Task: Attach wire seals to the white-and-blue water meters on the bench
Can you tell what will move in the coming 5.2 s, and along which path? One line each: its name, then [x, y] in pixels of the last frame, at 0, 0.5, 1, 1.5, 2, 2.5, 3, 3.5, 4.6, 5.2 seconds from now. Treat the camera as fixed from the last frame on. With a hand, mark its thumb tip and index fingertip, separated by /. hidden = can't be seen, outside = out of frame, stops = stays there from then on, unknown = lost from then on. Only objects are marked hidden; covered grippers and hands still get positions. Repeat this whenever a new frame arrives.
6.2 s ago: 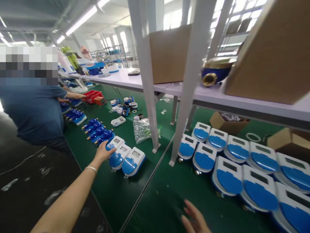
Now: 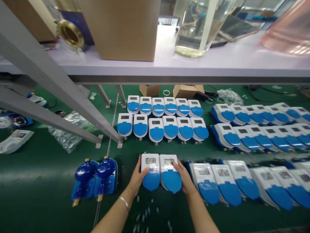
pair of white-and-blue water meters: [95, 179] [94, 178] [105, 169] [103, 186] [111, 170] stops
small seal with green wire: hidden hidden hidden hidden hidden hidden hidden [151, 224] [171, 203] [171, 199]
left hand: [149, 166]/[141, 154] [77, 164]/[82, 165] [81, 157]/[93, 156] [91, 179]/[93, 171] [96, 168]/[97, 161] outside [113, 228]/[116, 224] outside/[147, 220] [167, 199]/[167, 192] [169, 196]/[169, 193]
right hand: [174, 162]/[173, 154] [117, 165]/[120, 158] unknown

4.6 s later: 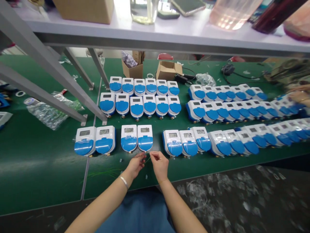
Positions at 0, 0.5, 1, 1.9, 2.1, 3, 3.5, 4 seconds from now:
small seal with green wire: [146, 157] [146, 155] [146, 153] [148, 164] [145, 161] stops
left hand: [144, 157]/[145, 153] [146, 154]/[146, 153] [147, 151]/[145, 151] [142, 156]/[142, 154] [141, 160]/[141, 159] [140, 160]/[142, 158] [140, 160]/[141, 158] [145, 161]/[144, 160]
right hand: [151, 154]/[151, 155] [150, 154]/[149, 154] [148, 152]/[148, 154] [157, 169]/[156, 171] [154, 157]/[154, 157] [150, 155]/[150, 156] [150, 155]/[150, 156] [146, 156]/[147, 157]

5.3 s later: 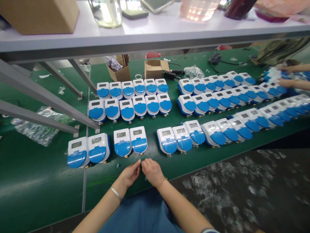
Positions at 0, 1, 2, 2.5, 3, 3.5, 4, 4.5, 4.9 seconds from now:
small seal with green wire: hidden hidden hidden hidden hidden hidden hidden [125, 187] [127, 171]
left hand: [140, 161]/[139, 163] [142, 159]/[141, 161] [142, 158]/[142, 160] [143, 158]/[142, 158] [143, 156]/[142, 157] [140, 161]/[139, 158] [136, 177]/[139, 180] [127, 187]/[128, 195] [121, 174]/[127, 180]
right hand: [143, 166]/[142, 168] [144, 163]/[144, 168] [144, 160]/[144, 164] [144, 160]/[144, 164] [144, 157]/[143, 160] [143, 166]/[145, 169] [140, 181]/[139, 182] [127, 185]/[122, 186] [136, 158]/[135, 158]

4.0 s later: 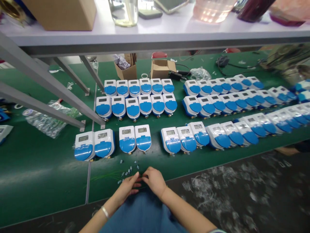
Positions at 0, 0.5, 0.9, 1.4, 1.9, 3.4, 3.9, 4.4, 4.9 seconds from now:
small seal with green wire: hidden [129, 182] [131, 167] [129, 157] [129, 156] [124, 167] [121, 160] [126, 162] [124, 164]
left hand: [140, 174]/[142, 177] [131, 182]/[131, 190] [125, 169]/[131, 176] [128, 155]/[129, 154] [129, 155]/[130, 154] [123, 159]/[125, 162] [122, 161]/[121, 157] [122, 164]/[124, 160] [124, 168]/[123, 162]
right hand: [143, 178]/[142, 178] [132, 181]/[126, 181] [140, 155]/[139, 155] [132, 156]/[130, 156] [131, 155]/[129, 156] [136, 168]/[137, 168] [133, 162]/[135, 162] [132, 158]/[134, 159] [129, 159]/[131, 159]

